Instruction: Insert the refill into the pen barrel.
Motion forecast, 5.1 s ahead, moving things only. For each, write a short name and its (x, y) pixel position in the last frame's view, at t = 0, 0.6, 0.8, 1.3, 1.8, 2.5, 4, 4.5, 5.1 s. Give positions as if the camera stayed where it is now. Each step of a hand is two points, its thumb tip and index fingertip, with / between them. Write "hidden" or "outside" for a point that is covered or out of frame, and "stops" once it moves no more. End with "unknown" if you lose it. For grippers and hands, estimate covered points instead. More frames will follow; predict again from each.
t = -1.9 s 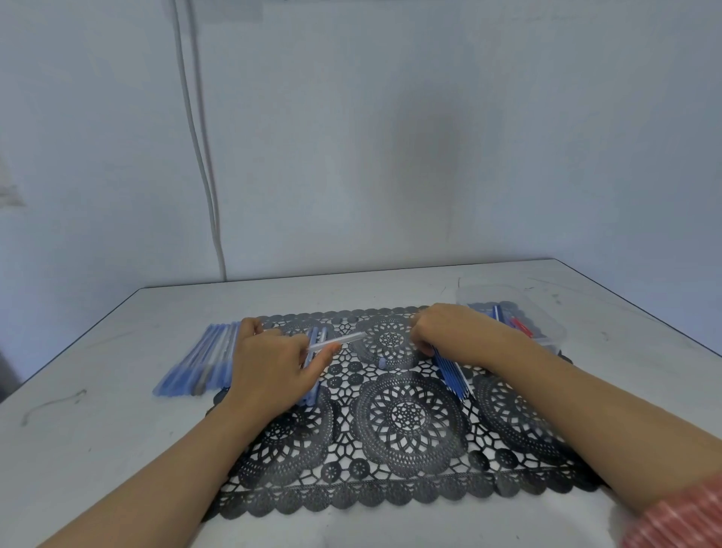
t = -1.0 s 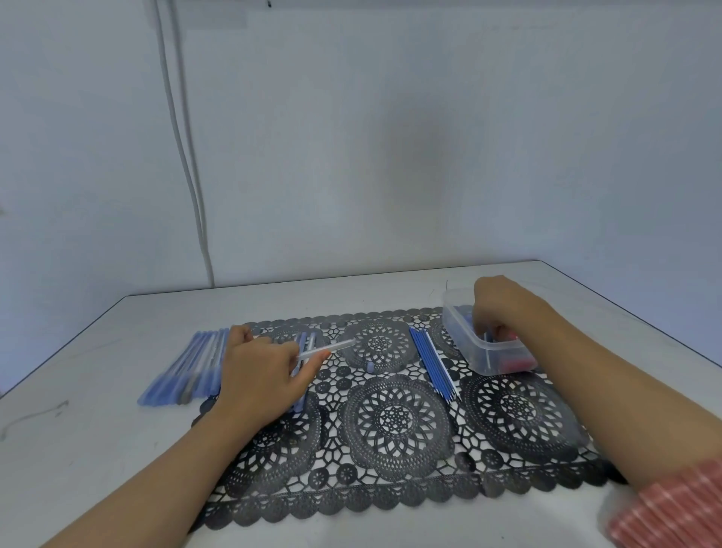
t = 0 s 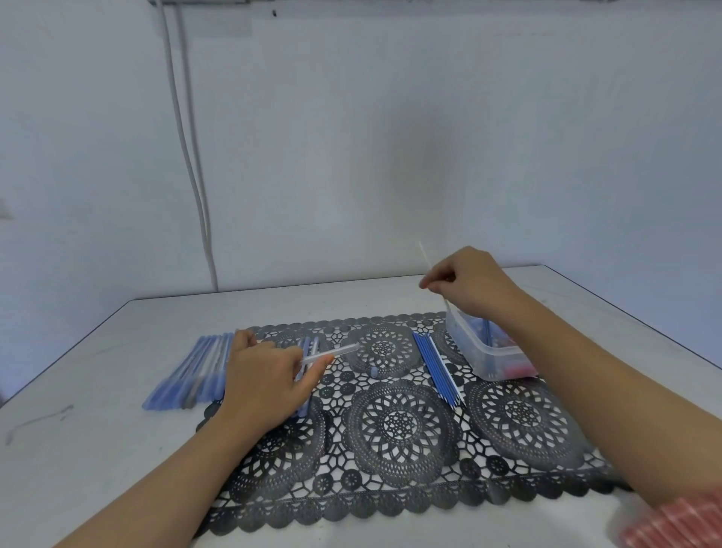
whitish pen refill: (432, 275) (380, 304) (387, 311) (405, 326) (405, 326) (396, 331) hidden hidden hidden
small blue pen tip: (375, 372) (375, 372) (375, 372) (375, 372) (375, 372) (375, 372) (375, 372) (375, 372) (372, 357)
right hand: (432, 281)/(419, 284) (404, 316)/(379, 307) (410, 325)/(345, 298) (412, 355)/(349, 327) (408, 353)/(352, 326) (399, 355)/(356, 334) (373, 349)/(362, 342) (366, 341)/(357, 327) (363, 370)/(357, 364)

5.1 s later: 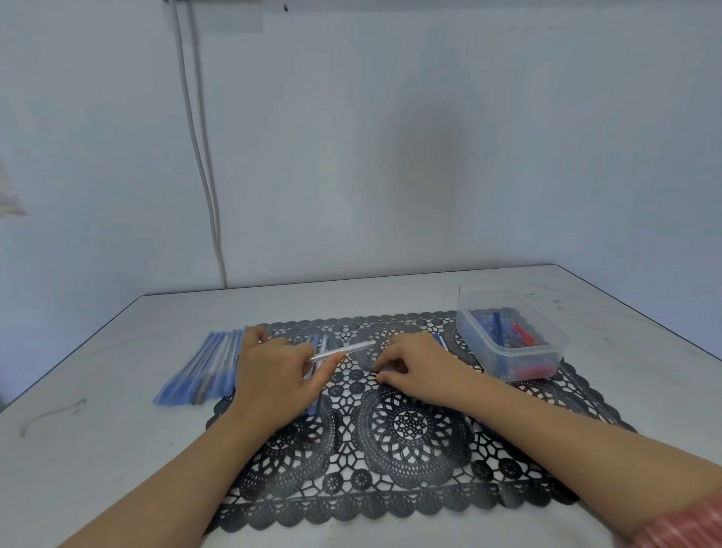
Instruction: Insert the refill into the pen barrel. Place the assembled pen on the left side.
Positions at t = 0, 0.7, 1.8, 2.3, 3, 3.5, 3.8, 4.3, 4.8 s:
clear pen barrel: (340, 351) (339, 349) (343, 354) (342, 350) (342, 353) (348, 351) (345, 351) (290, 310) (251, 338)
small blue pen tip: (381, 356) (379, 339) (379, 345) hidden hidden hidden hidden (304, 289) hidden
left hand: (336, 349)/(302, 374) (337, 347)/(302, 373) (340, 351)/(304, 377) (339, 347)/(305, 375) (341, 346)/(305, 374) (345, 349)/(307, 370) (344, 346)/(305, 369) (278, 315)/(276, 341) (250, 343)/(241, 354)
right hand: (372, 369)/(366, 363) (380, 343)/(371, 334) (377, 335)/(374, 356) (373, 335)/(371, 345) (368, 339)/(372, 350) (370, 327)/(391, 365) (369, 328)/(386, 356) (343, 411)/(344, 347) (343, 415)/(343, 355)

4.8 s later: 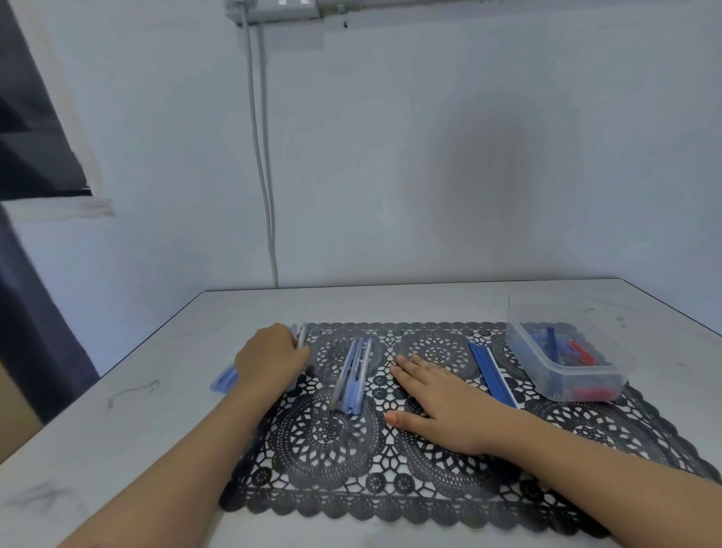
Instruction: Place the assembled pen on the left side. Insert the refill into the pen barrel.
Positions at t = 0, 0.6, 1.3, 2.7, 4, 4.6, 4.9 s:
translucent bluish pen barrel: (342, 375) (342, 375) (338, 355) (397, 352) (395, 357) (391, 354) (388, 352)
left hand: (300, 341)/(291, 351) (311, 333)/(288, 333) (340, 349)/(330, 357) (384, 340)/(364, 356) (383, 341)/(359, 365) (379, 339)/(356, 362) (377, 337)/(354, 362)
right hand: (388, 418)/(388, 360) (388, 417)/(387, 361) (388, 418)/(387, 360) (419, 352)/(416, 352) (410, 362)/(400, 332) (424, 358)/(401, 332) (426, 355)/(407, 329)

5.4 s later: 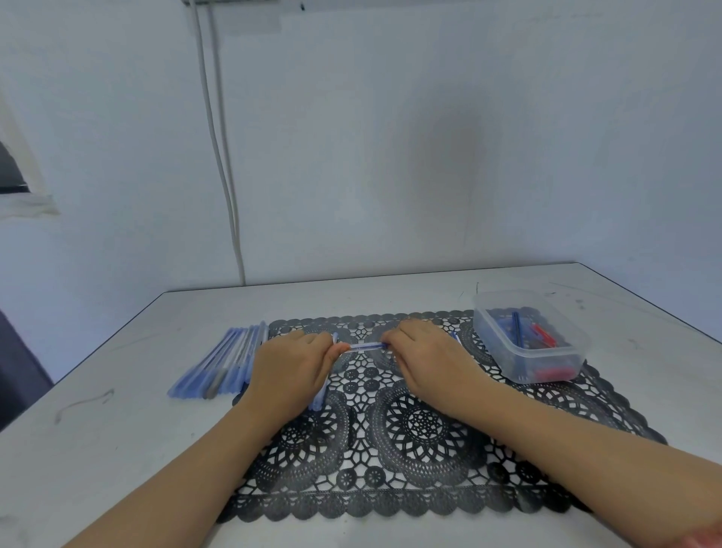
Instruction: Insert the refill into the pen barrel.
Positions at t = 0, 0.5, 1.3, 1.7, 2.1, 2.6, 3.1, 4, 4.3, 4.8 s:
translucent bluish pen barrel: (355, 347) (353, 349) (342, 331) (340, 331) (344, 335) (344, 336) (352, 345) (349, 341) stops
blue ink refill: hidden hidden (370, 325) (367, 323) (368, 328) (368, 330) (360, 343) (392, 324) (427, 331) (457, 376)
left hand: (343, 333)/(321, 354) (339, 334)/(322, 355) (325, 322)/(311, 353) (322, 319)/(306, 354) (326, 321)/(309, 357) (329, 323)/(311, 358) (341, 333)/(320, 357) (333, 326)/(317, 357) stops
right hand: (396, 359)/(385, 347) (397, 350)/(382, 346) (408, 333)/(384, 307) (399, 352)/(386, 350) (400, 360)/(376, 358) (399, 347)/(380, 336) (391, 352)/(367, 330) (430, 302)/(407, 303) (446, 308)/(428, 314) (443, 345)/(428, 351)

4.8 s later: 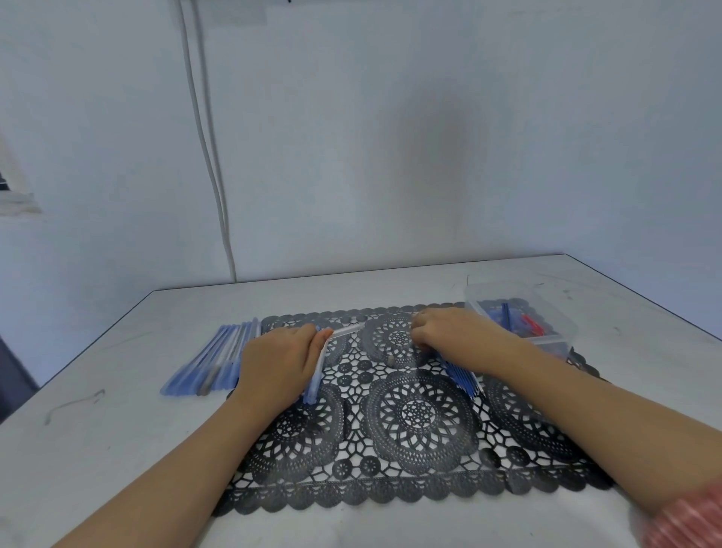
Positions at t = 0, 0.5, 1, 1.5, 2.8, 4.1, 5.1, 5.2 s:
blue ink refill: (507, 319) (507, 319) (507, 319) hidden (491, 284) (394, 319) (378, 326) (377, 327)
right hand: (435, 337)/(421, 343) (437, 333)/(423, 339) (432, 332)/(427, 334) (494, 293)/(481, 298) (493, 282)/(483, 282) (411, 332)/(362, 314) (404, 336)/(379, 318) (392, 328)/(384, 321)

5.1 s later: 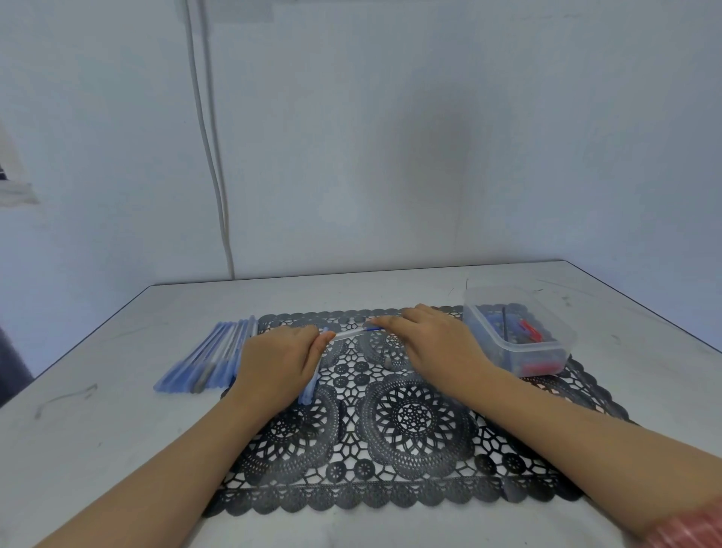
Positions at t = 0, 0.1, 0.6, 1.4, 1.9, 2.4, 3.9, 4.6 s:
translucent bluish pen barrel: (342, 334) (342, 335) (346, 337) (349, 339) (353, 345) (348, 339) (352, 341) (354, 341)
blue ink refill: (376, 328) (375, 329) (366, 334) (360, 337) stops
left hand: (326, 323)/(308, 352) (326, 324)/(307, 352) (333, 325)/(309, 357) (335, 327)/(314, 352) (340, 333)/(321, 349) (333, 326)/(314, 353) (336, 332)/(316, 354) (340, 328)/(319, 352)
right hand: (402, 338)/(377, 319) (390, 330)/(382, 322) (385, 326)/(402, 330) (402, 346)/(374, 329) (380, 341)/(377, 337) (385, 334)/(371, 327) (379, 342)/(366, 325) (380, 329)/(368, 327)

